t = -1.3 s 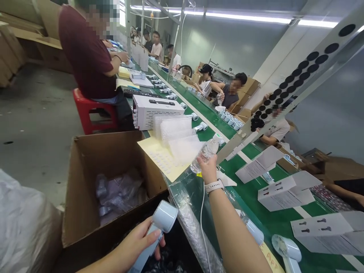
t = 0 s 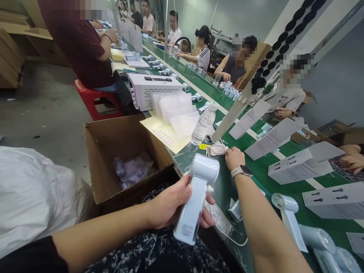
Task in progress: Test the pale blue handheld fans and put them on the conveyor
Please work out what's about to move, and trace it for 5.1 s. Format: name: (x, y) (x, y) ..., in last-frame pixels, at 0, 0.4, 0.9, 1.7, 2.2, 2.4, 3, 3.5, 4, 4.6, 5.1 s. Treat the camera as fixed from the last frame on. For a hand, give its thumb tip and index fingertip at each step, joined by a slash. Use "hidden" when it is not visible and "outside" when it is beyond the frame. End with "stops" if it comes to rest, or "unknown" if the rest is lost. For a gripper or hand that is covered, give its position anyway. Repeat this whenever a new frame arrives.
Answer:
pale blue handheld fan: (197, 196) (205, 179) (227, 185) (229, 198) (226, 193) (227, 192) (223, 190) (225, 192) (225, 194) (207, 182) (200, 177)
off-white wiping cloth: (218, 149) (248, 172) (229, 215) (221, 245) (222, 235) (219, 235) (217, 232) (216, 230) (218, 232) (206, 215) (206, 206)
left hand: (193, 186)/(206, 184) (201, 183)/(211, 184) (220, 194)/(223, 186) (224, 215)/(229, 192) (223, 201)/(226, 189) (223, 207)/(223, 192) (221, 206)/(221, 190) (222, 211)/(222, 193) (222, 209)/(222, 192) (199, 185)/(209, 187) (196, 188)/(205, 178)
right hand: (225, 150)/(227, 149) (265, 166)/(263, 166) (228, 194)/(233, 196) (226, 202)/(221, 200) (227, 201)/(223, 188) (227, 200)/(222, 191) (224, 202)/(220, 191) (228, 203)/(223, 190) (226, 203)/(221, 191) (206, 187)/(206, 179) (200, 189)/(203, 180)

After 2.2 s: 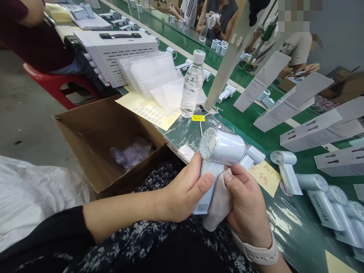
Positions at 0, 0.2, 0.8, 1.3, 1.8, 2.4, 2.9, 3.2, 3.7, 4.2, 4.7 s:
pale blue handheld fan: (215, 163) (216, 161) (211, 160) (214, 162) (215, 164) (190, 153) (178, 149) (185, 156) hidden outside outside
pale blue handheld fan: (251, 158) (251, 158) (251, 158) (251, 158) (251, 158) (251, 158) (251, 158) (251, 158) (251, 158) (267, 153) (252, 161)
pale blue handheld fan: (287, 169) (287, 169) (287, 169) (287, 169) (287, 169) (287, 169) (287, 169) (287, 169) (287, 169) (287, 169) (256, 148)
off-white wiping cloth: (219, 203) (216, 204) (213, 200) (213, 199) (215, 200) (202, 187) (203, 177) (222, 135) stops
left hand: (216, 171)/(220, 158) (217, 177)/(217, 161) (214, 178)/(214, 159) (216, 183)/(215, 163) (216, 180)/(216, 162) (184, 159)/(201, 159) (181, 164)/(197, 150) (194, 170)/(197, 154) (235, 192)/(242, 178) (245, 169)/(238, 170) (236, 165)/(229, 163)
right hand: (222, 170)/(216, 157) (222, 169)/(215, 160) (218, 172)/(213, 161) (222, 172)/(216, 159) (220, 173)/(214, 161) (197, 160)/(197, 152) (192, 163)/(196, 153) (223, 137)/(233, 125) (348, 225)/(341, 218) outside (253, 159)/(254, 154)

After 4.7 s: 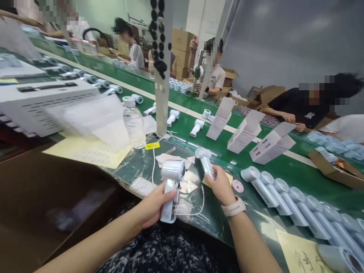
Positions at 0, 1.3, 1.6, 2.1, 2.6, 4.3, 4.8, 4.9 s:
pale blue handheld fan: (171, 187) (148, 180) (146, 184) (141, 191) (137, 191) (165, 182) (165, 192) (165, 195)
pale blue handheld fan: (206, 162) (170, 170) (169, 173) (167, 180) (163, 177) (208, 191) (202, 195) (199, 192)
white charging cable: (188, 214) (147, 239) (148, 242) (150, 240) (147, 244) hidden hidden hidden
left hand: (178, 189)/(180, 187) (133, 174)/(164, 180) (132, 178)/(162, 186) (130, 184)/(161, 190) (125, 185)/(158, 188) (165, 172)/(176, 176) (175, 202)/(177, 190) (176, 206)/(178, 194)
right hand: (206, 173)/(208, 168) (161, 219)/(164, 234) (162, 219)/(166, 236) (152, 231)/(160, 245) (157, 223)/(157, 238) (197, 205)/(198, 196) (197, 206)/(191, 200) (194, 205)/(189, 198)

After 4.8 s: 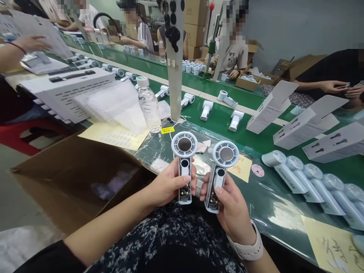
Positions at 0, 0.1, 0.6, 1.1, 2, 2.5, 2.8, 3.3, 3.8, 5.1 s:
pale blue handheld fan: (184, 163) (185, 166) (185, 164) (180, 163) (173, 161) (178, 163) (180, 165) (184, 169) (184, 171) (195, 175)
pale blue handheld fan: (220, 172) (218, 170) (215, 172) (214, 175) (213, 174) (217, 176) (217, 174) (215, 175) (212, 177) (225, 183)
left hand: (193, 177)/(194, 167) (194, 181)/(195, 171) (193, 178)/(193, 166) (187, 181)/(189, 163) (178, 169)/(182, 160) (185, 171)/(187, 164) (186, 181)/(188, 166) (191, 185)/(190, 175) (192, 185)/(190, 173) (194, 183)/(200, 168)
right hand: (215, 183)/(209, 177) (212, 182)/(206, 176) (210, 182)/(205, 176) (208, 186)/(205, 177) (209, 179)/(204, 177) (214, 180)/(207, 179) (215, 178)/(208, 176) (212, 179)/(206, 182) (217, 176)/(205, 183) (233, 177)/(223, 171)

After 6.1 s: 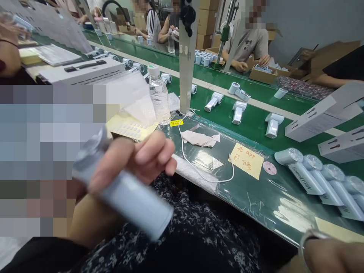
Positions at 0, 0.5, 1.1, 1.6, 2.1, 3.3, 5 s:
pale blue handheld fan: (108, 178) (125, 124) (133, 130) (186, 144) (211, 163) outside outside
pale blue handheld fan: hidden hidden (321, 207) (278, 182) (233, 171) outside outside
pale blue handheld fan: (238, 111) (238, 111) (238, 111) (238, 111) (238, 111) (238, 111) (317, 92)
pale blue handheld fan: (213, 102) (213, 102) (213, 102) (213, 102) (213, 102) (213, 102) (283, 96)
left hand: (107, 185)/(142, 165) (154, 140)/(155, 124) (162, 135)/(153, 123) (193, 138)/(204, 135) (206, 145)/(228, 157) (212, 158)/(211, 149) unknown

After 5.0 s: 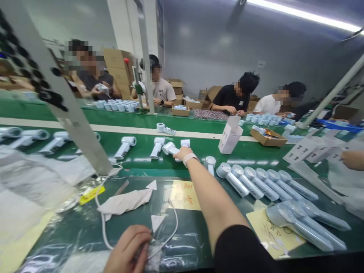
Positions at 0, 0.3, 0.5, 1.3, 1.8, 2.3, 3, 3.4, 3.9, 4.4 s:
white charging cable: (107, 243) (107, 243) (107, 243) (107, 243) (107, 243) (155, 264) outside outside outside hidden
pale blue handheld fan: (210, 165) (210, 165) (210, 165) (210, 165) (215, 179) (219, 191) stops
pale blue handheld fan: (185, 146) (139, 197) (135, 202) (159, 214) (158, 220) (158, 212) (136, 205) (124, 207) (133, 210) (177, 211)
pale blue handheld fan: (171, 150) (149, 201) (150, 211) (147, 220) (147, 241) (142, 227) (118, 224) (99, 229) (108, 239) hidden
right hand: (169, 153)/(172, 151) (150, 227)/(155, 213) (147, 245)/(152, 225) (176, 207)/(175, 204) (225, 194)/(217, 192) (167, 218)/(162, 218) outside outside outside (143, 272)/(146, 229)

